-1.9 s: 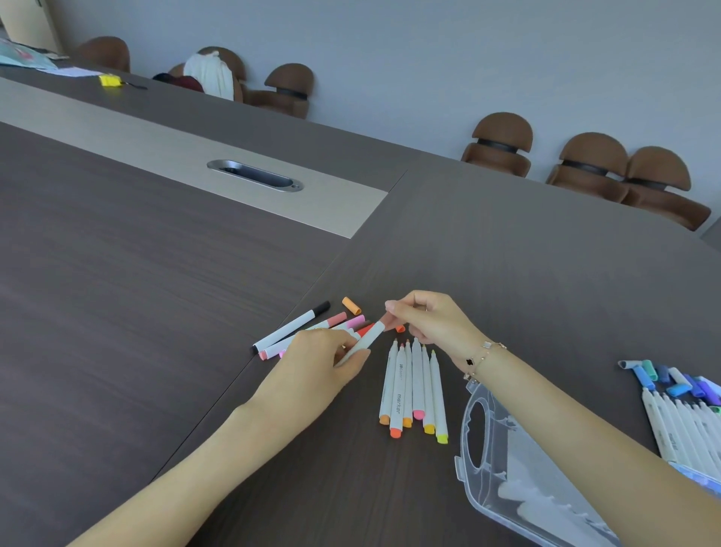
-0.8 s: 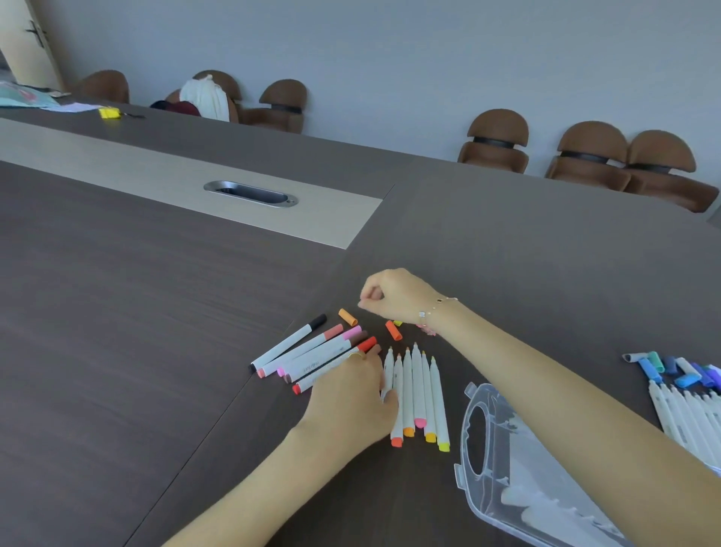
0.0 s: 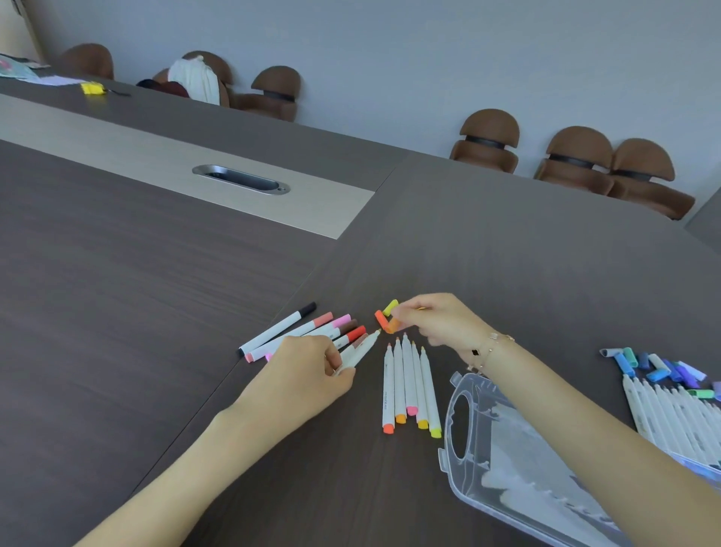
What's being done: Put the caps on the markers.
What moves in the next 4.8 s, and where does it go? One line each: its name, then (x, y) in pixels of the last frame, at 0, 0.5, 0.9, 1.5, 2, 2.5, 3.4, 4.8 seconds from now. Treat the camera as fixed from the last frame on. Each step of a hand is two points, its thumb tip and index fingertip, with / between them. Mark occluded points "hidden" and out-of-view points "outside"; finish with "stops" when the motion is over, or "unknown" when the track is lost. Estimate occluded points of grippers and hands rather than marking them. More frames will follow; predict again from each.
light orange marker: (358, 353) (359, 353) (358, 351) (367, 370) (375, 361) stops
light orange cap: (393, 324) (386, 324) (377, 324) (382, 346) stops
red-orange marker: (389, 389) (389, 389) (389, 389) (389, 389) (385, 398) (366, 353) (366, 342) (327, 356)
red-orange cap: (382, 320) (382, 320) (382, 320) (382, 320) (381, 315) (397, 318) (389, 329) (368, 332)
orange marker: (399, 381) (399, 381) (399, 381) (399, 381) (399, 381) (399, 381) (399, 381) (387, 362)
left hand: (349, 360)/(339, 365) (355, 357)/(343, 362) (356, 355)/(354, 354) (375, 365)/(359, 348) (396, 371)/(373, 374) (357, 360)/(344, 363) (368, 336)/(365, 327) (385, 363)/(376, 351)
right hand: (393, 308)/(389, 315) (387, 305)/(381, 315) (377, 304)/(371, 315) (423, 298)/(415, 304) (372, 313)/(375, 311) (394, 300)/(384, 303) (388, 310)/(384, 319) (418, 306)/(414, 305)

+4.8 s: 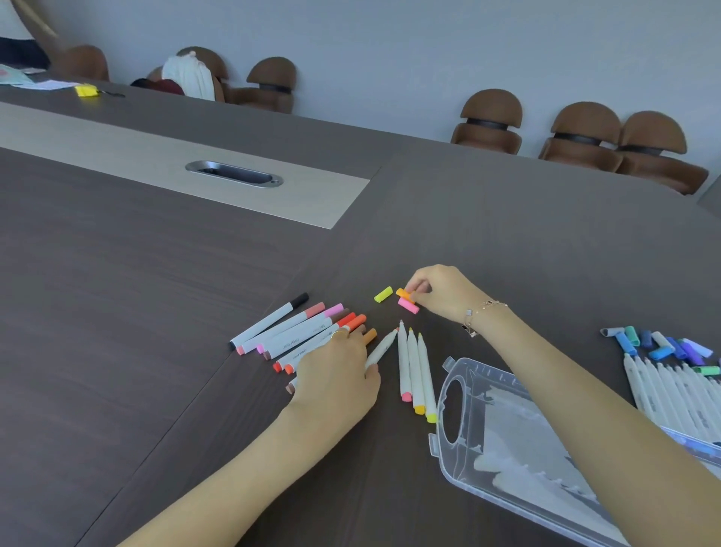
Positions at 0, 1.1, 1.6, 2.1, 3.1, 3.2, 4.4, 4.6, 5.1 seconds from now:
orange marker: (380, 350) (368, 332) (378, 340) (361, 328) (329, 345) stops
orange cap: (403, 294) (408, 300) (408, 316) (388, 308) (367, 319) stops
pink marker: (403, 361) (403, 361) (403, 361) (403, 361) (400, 352) (392, 352) (391, 334) (381, 330) hidden
pink cap: (408, 306) (408, 306) (408, 306) (408, 306) (420, 295) (421, 301) (407, 315) (402, 309) (401, 321)
left hand: (376, 351)/(368, 340) (362, 336)/(354, 335) (377, 340)/(375, 335) (355, 331)/(350, 334) (396, 363)/(385, 362) (386, 364)/(373, 362) (385, 339)/(383, 346) (378, 336)/(363, 347) (429, 355)/(407, 363)
right hand: (411, 293)/(408, 292) (417, 296)/(406, 293) (410, 307)/(401, 309) (407, 290)/(397, 291) (418, 299)/(408, 288) (417, 299)/(404, 294) (407, 303)/(397, 309) (406, 293)/(396, 301) (418, 289)/(409, 277)

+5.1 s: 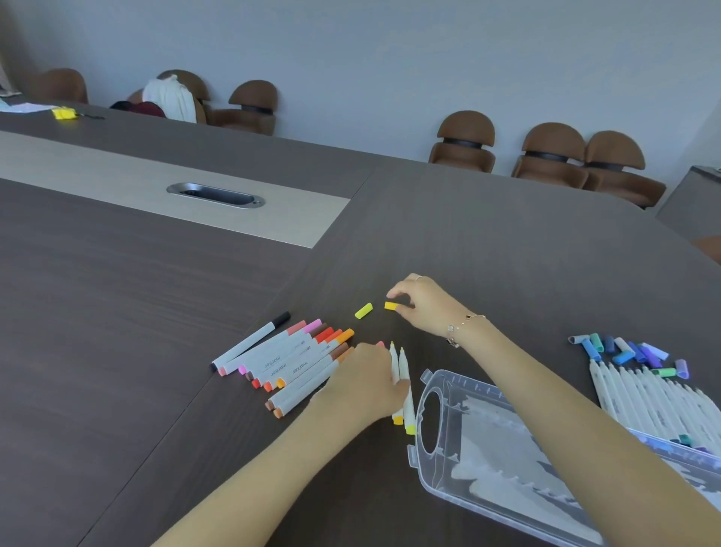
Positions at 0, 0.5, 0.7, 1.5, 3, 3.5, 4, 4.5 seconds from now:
golden yellow marker: (395, 378) (392, 366) (378, 349) (345, 325) (370, 372) (364, 377) (357, 382) (357, 382)
golden yellow cap: (391, 306) (401, 301) (405, 307) (398, 325) (384, 348) stops
lemon yellow marker: (407, 390) (407, 390) (407, 390) (407, 390) (407, 390) (405, 378) (331, 344) (342, 349)
lemon yellow cap: (364, 310) (364, 310) (364, 310) (364, 310) (364, 310) (364, 310) (361, 313) (374, 324)
left hand: (407, 368)/(387, 377) (392, 379)/(376, 378) (366, 366)/(358, 368) (343, 327)/(341, 355) (373, 371)/(361, 371) (417, 375)/(403, 354) (322, 354)/(308, 363) (341, 351)/(333, 349)
right hand: (397, 304)/(388, 293) (402, 303)/(404, 301) (405, 300)/(396, 295) (404, 307)/(398, 319) (436, 302)/(426, 310) (467, 313)/(451, 316) (374, 312)/(351, 301) (377, 308)/(372, 311)

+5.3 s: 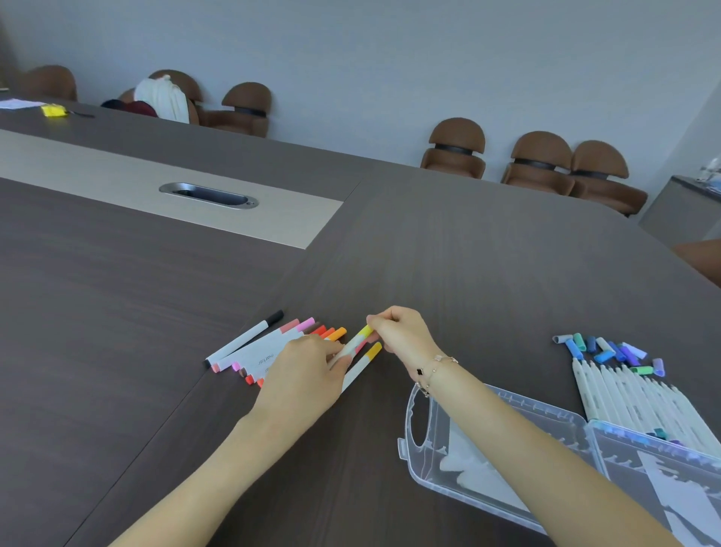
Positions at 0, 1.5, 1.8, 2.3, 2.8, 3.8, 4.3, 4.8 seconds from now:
light green marker: hidden (712, 431) (712, 431) (712, 431) (707, 428) outside outside outside
light green cap: (642, 370) (642, 370) (642, 370) (642, 370) (642, 369) (686, 360) (709, 372) (719, 382)
left hand: (346, 341)/(349, 343) (552, 361)/(547, 374) (546, 374)/(539, 390) (579, 348)/(574, 357) (653, 361)/(637, 360) (698, 353)/(686, 360) outside/(705, 370) outside/(711, 374)
right hand: (370, 316)/(368, 326) outside outside outside (703, 419)/(709, 432) outside/(709, 421) outside/(720, 416) outside/(719, 419)

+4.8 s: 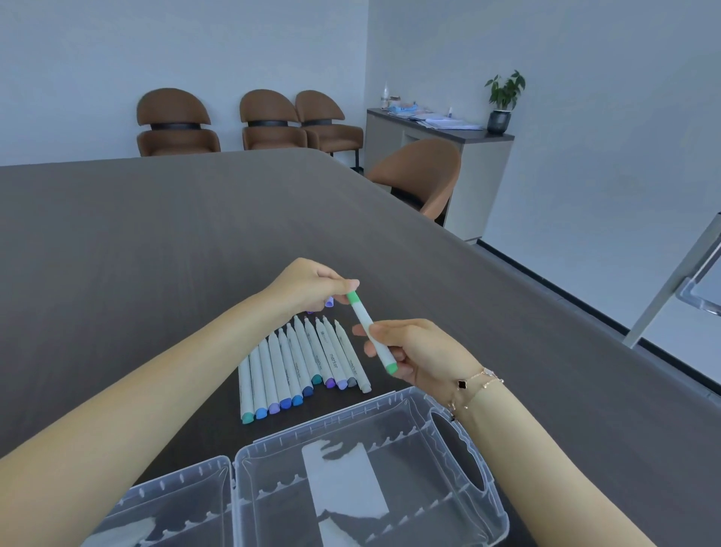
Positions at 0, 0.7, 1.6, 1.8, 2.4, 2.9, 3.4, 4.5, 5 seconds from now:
light green marker: (374, 335) (390, 348) (400, 375) (400, 375) (400, 375) (400, 375) (400, 375) hidden hidden
light green cap: (353, 297) (375, 316) (379, 311) stops
light gray marker: (353, 356) (353, 356) (372, 336) (377, 330) (358, 348) (361, 339) (367, 333) (364, 334) hidden
light gray cap: hidden hidden hidden (288, 304) (311, 296) (334, 290) (343, 296) (358, 314) (355, 317)
left hand: (357, 278)/(350, 290) (304, 285)/(306, 283) (303, 295)/(285, 302) (285, 294)/(276, 291) (309, 291)/(299, 298) (333, 274)/(326, 284) (341, 279)/(338, 291) (299, 283)/(296, 289) (254, 306)/(230, 306)
right hand: (369, 331)/(353, 337) (379, 340)/(389, 331) (363, 337)/(384, 346) (368, 334)/(387, 341) (349, 338)/(352, 351) (350, 332)/(350, 348) (358, 325)/(355, 340) (354, 330)/(359, 317) (344, 356)/(352, 348)

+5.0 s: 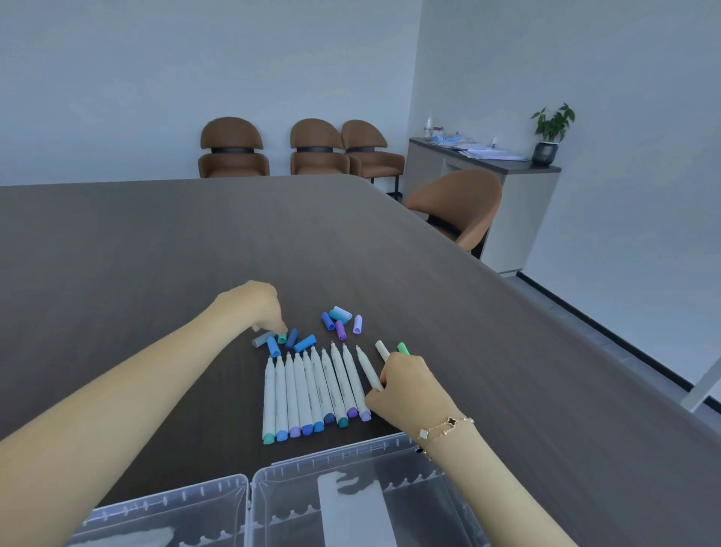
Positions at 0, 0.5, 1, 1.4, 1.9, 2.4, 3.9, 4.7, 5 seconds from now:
dark gray cap: (263, 339) (263, 346) (333, 325) (341, 324) (345, 324) (356, 327) (382, 352) stops
lavender marker: (355, 382) (355, 382) (355, 382) (355, 382) (355, 382) (355, 382) (366, 372) (384, 387) (381, 389)
lavender cap: (342, 312) (342, 312) (342, 312) hidden hidden hidden hidden (362, 324) (373, 325)
left hand: (285, 326)/(263, 324) (265, 346)/(261, 343) (333, 320)/(331, 325) (341, 318)/(336, 327) (343, 319)/(341, 329) (361, 311)/(351, 324) (360, 309)/(353, 303) (373, 313)/(367, 319) (380, 317)/(368, 321)
right hand: (367, 385)/(376, 377) (367, 376)/(376, 381) (361, 368)/(362, 378) (366, 365)/(367, 379) (367, 362)/(367, 381) (369, 354)/(365, 368) (368, 380)/(377, 376) (377, 382)/(392, 396) (376, 383)/(389, 393)

